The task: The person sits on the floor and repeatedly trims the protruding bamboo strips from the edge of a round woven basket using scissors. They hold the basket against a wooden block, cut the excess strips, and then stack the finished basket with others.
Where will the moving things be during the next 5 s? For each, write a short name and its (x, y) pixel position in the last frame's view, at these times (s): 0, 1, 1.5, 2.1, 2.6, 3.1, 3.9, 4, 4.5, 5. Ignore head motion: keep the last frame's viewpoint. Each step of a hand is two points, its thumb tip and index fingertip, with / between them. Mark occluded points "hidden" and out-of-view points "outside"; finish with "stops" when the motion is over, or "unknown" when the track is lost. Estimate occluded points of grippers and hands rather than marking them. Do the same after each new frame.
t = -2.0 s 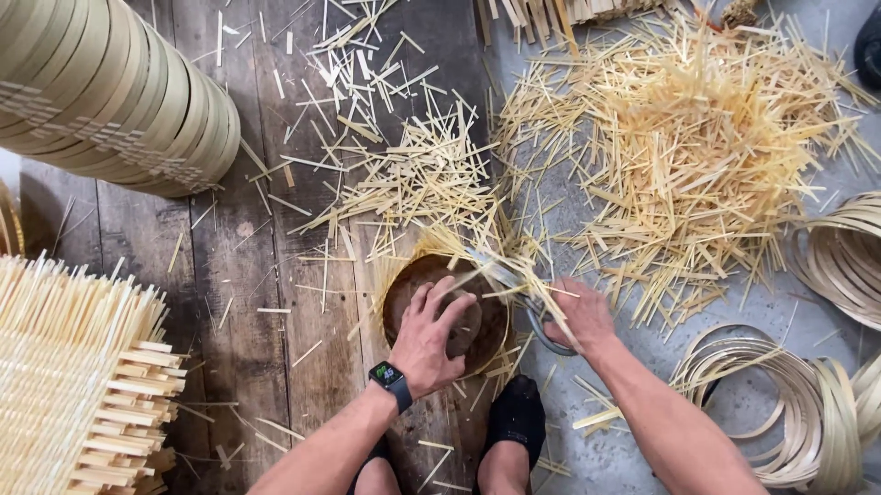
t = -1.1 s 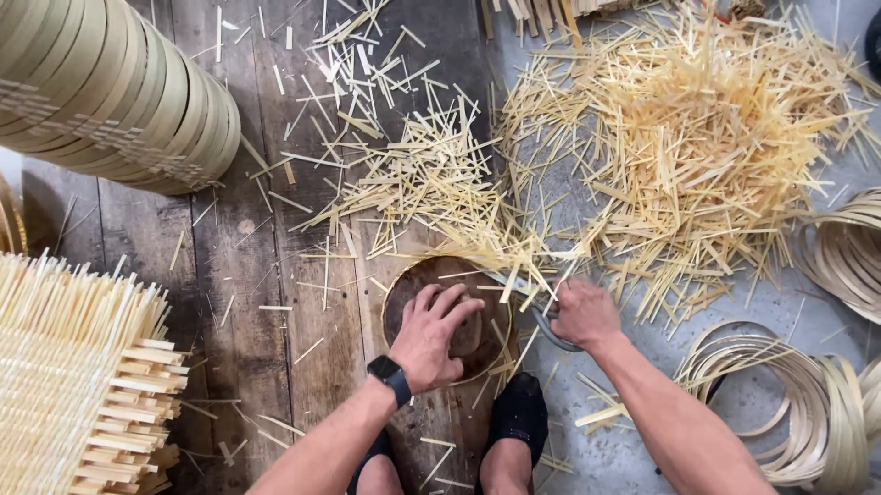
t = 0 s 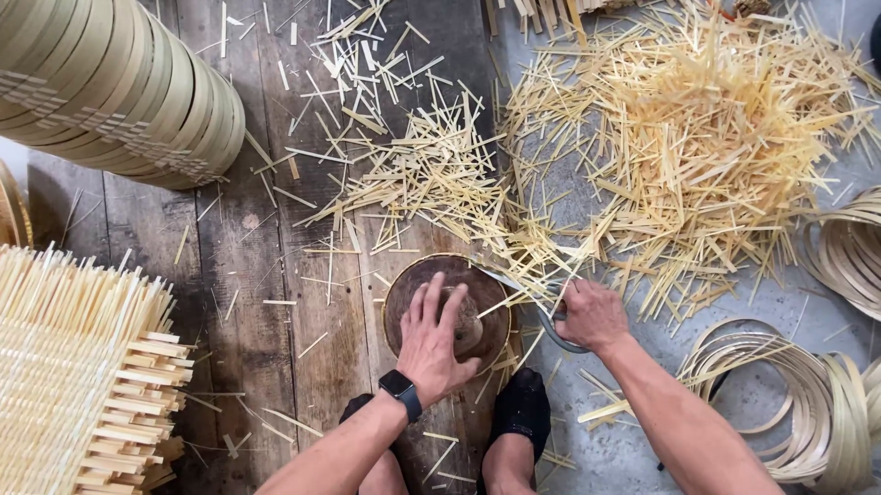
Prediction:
large metal scissors: (537, 296) (532, 292) (538, 290) (520, 293) (599, 259) (592, 261) stops
round dark wooden block with knob: (447, 316) (444, 321) (443, 331) (447, 338) (448, 344) (447, 351) (441, 346) (437, 350) (446, 330) (439, 315)
round woven bamboo basket: (447, 318) (444, 322) (443, 333) (447, 339) (448, 345) (447, 348) (441, 346) (436, 350) (446, 332) (439, 316)
left hand: (465, 360)/(470, 294) (461, 369)/(470, 297) (440, 384)/(478, 324) (446, 378)/(481, 324) (480, 327)/(473, 285) (475, 289)/(462, 287) (385, 312)/(378, 313) (383, 318)/(378, 314) (401, 357)/(409, 350) (415, 365)/(417, 358)
right hand: (563, 312)/(573, 303) (566, 314)/(567, 288) (561, 312)/(567, 291) (543, 315)/(549, 281) (584, 289)/(624, 279) (500, 333)/(506, 331) (495, 345)/(501, 351) (494, 349)/(498, 357) (493, 366)/(488, 363) (476, 351)/(475, 354)

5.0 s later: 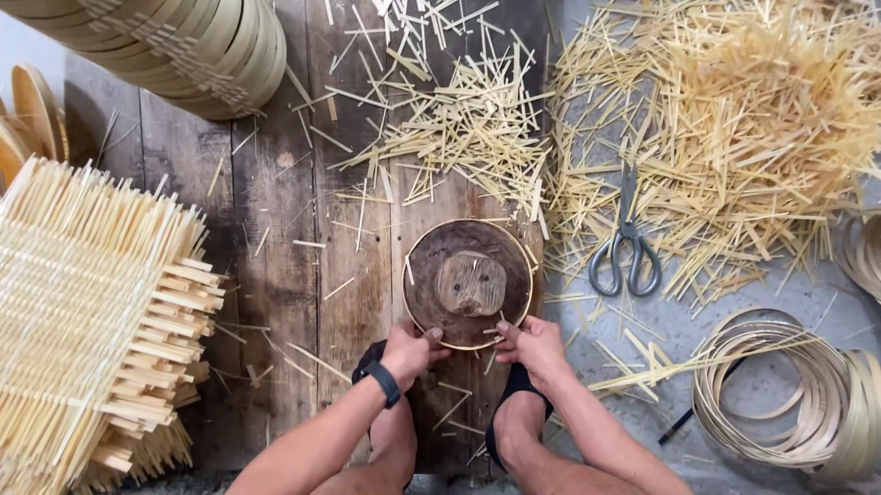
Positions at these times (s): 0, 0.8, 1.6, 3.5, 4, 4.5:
round dark wooden block with knob: (468, 283) (509, 284) (529, 320) (533, 312) (589, 288) (501, 282)
round woven bamboo basket: (468, 285) (471, 264) (422, 262) outside outside hidden
woven bamboo mat: (76, 309) (76, 309) (76, 309) (76, 309) (65, 337) (73, 369)
left hand: (438, 331)/(440, 325) (437, 270)/(444, 248) (374, 320)/(383, 288) outside (188, 374)/(183, 337) (211, 330)/(217, 308)
right hand: (500, 323)/(498, 326) (519, 285)/(514, 270) (583, 337)/(559, 331) (583, 335)/(553, 311) (631, 302)/(638, 279) (542, 328)/(538, 329)

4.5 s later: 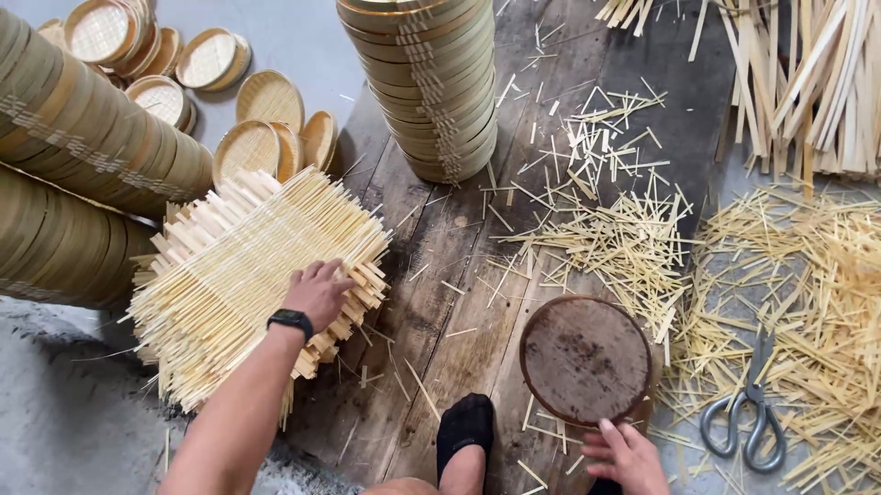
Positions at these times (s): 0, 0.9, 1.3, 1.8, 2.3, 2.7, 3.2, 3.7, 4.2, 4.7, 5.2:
woven bamboo mat: (262, 279) (586, 366) (582, 371) (587, 356) (598, 347) (590, 349) (588, 353) (588, 351) (589, 351) (591, 352) (613, 376)
left hand: (347, 297)/(357, 284) (565, 482)/(586, 474) (540, 442)/(581, 379) (542, 412)/(586, 369) (547, 414)/(592, 365) (544, 416)/(587, 369) (552, 417)/(599, 370) (552, 415)/(598, 369) (557, 414)/(602, 368) (558, 425)/(603, 369) (693, 394)/(698, 400)
right hand: (606, 423)/(598, 426) (646, 417)/(640, 404) (643, 409)/(646, 398) outside outside outside outside outside outside outside (761, 440)/(778, 421)

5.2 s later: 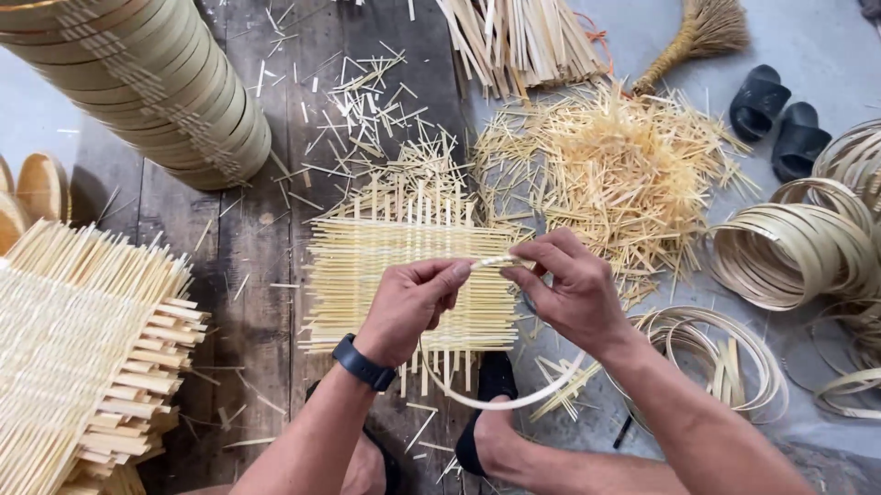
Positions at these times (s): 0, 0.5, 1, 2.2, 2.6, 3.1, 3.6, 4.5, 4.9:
woven bamboo mat: (410, 282) (410, 282) (410, 282) (410, 282) (410, 282) (410, 282) (410, 282) (403, 248) (407, 248)
thin bamboo hoop: (502, 334) (488, 370) (459, 342) (425, 299) (404, 301) (402, 298) (403, 297) (413, 291) (414, 296)
left hand: (460, 267)/(471, 271) (436, 259)/(447, 314) (404, 264)/(402, 286) (348, 269)/(358, 286) (344, 294)/(338, 290) (344, 296)/(335, 292) (346, 296)/(342, 293) (406, 240)/(408, 227) (407, 246)/(410, 245)
right hand: (509, 273)/(512, 253) (450, 306)/(453, 293) (520, 272)/(527, 308) (506, 271)/(489, 283) (459, 289)/(463, 276) (456, 285)/(461, 280) (457, 285)/(462, 281) (376, 356)/(374, 295) (383, 364)/(376, 301)

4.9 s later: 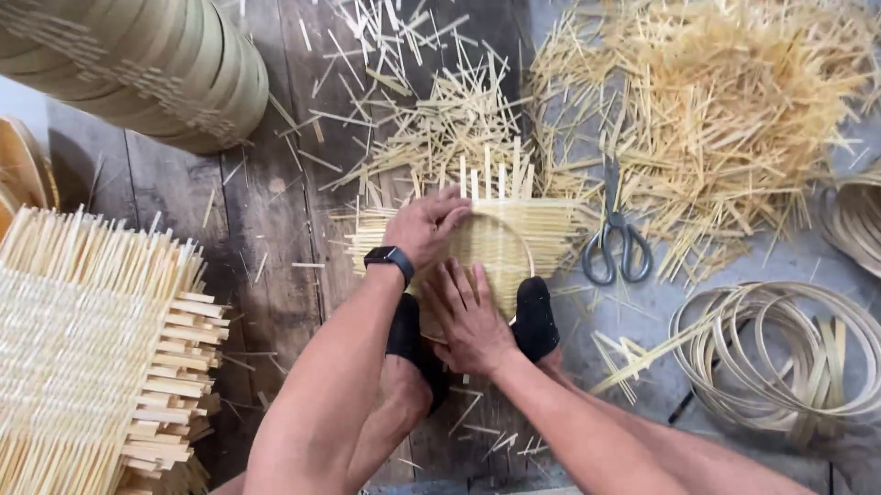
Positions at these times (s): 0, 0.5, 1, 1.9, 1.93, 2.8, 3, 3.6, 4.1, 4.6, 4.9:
large metal scissors: (614, 223) (614, 223) (614, 223) (614, 223) (614, 223) (654, 270) (648, 270) (589, 282) (557, 264) (562, 254) (561, 257)
round dark wooden block with knob: hidden hidden hidden (471, 228) (467, 236) (473, 273) (467, 259) (480, 272) (483, 275) (487, 281) (484, 287)
woven bamboo mat: (468, 264) (465, 266) (466, 268) (508, 253) (501, 255) (510, 276) (503, 263) (521, 271) (528, 275) (532, 283) (526, 283)
left hand: (463, 215)/(467, 210) (464, 215)/(465, 210) (458, 198)/(456, 204) (456, 288)/(466, 283) (452, 301)/(463, 293) (491, 307)/(482, 240) (504, 296)/(459, 225) (495, 306)/(491, 244) (489, 310)/(499, 253) (484, 319)/(510, 267) (484, 339)/(519, 269)
right hand: (435, 350)/(426, 281) (426, 337)/(421, 289) (473, 209)/(470, 207) (637, 282)/(639, 276) (626, 281)/(631, 272) (608, 287)/(605, 293) (602, 285)/(609, 295) (587, 312)/(609, 283) (575, 288)/(580, 274) (559, 270)/(584, 256) (581, 273)/(585, 268)

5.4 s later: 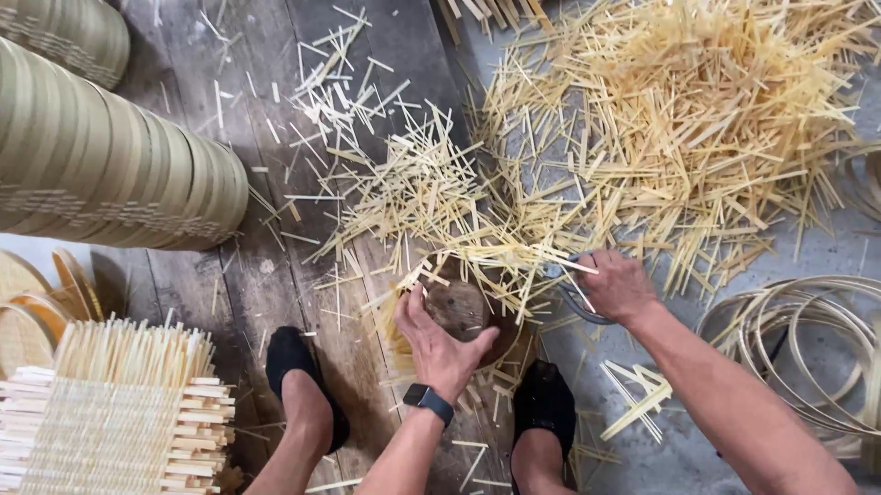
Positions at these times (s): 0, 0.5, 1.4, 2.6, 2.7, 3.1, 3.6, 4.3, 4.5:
large metal scissors: (553, 275) (543, 272) (542, 274) (548, 272) (546, 276) (544, 277) (521, 279) (545, 273) (623, 219)
round dark wooden block with knob: (461, 313) (457, 313) (462, 314) (461, 315) (464, 319) (459, 323) (464, 332) stops
woven bamboo mat: (457, 316) (453, 315) (460, 315) (461, 317) (464, 320) (459, 324) (464, 333) stops
left hand: (494, 336)/(427, 283) (492, 338)/(418, 284) (478, 355)/(448, 285) (491, 345)/(447, 284) (489, 343)/(448, 286) (486, 351)/(460, 289) (467, 376)/(486, 313) (450, 383)/(489, 335) (437, 292)/(417, 270)
right hand: (587, 278)/(591, 273) (575, 285)/(577, 271) (558, 305)/(583, 264) (584, 277)/(586, 271) (567, 285)/(576, 267) (569, 287)/(573, 266) (547, 280)/(551, 257) (557, 276)/(572, 274) (596, 246)/(632, 259)

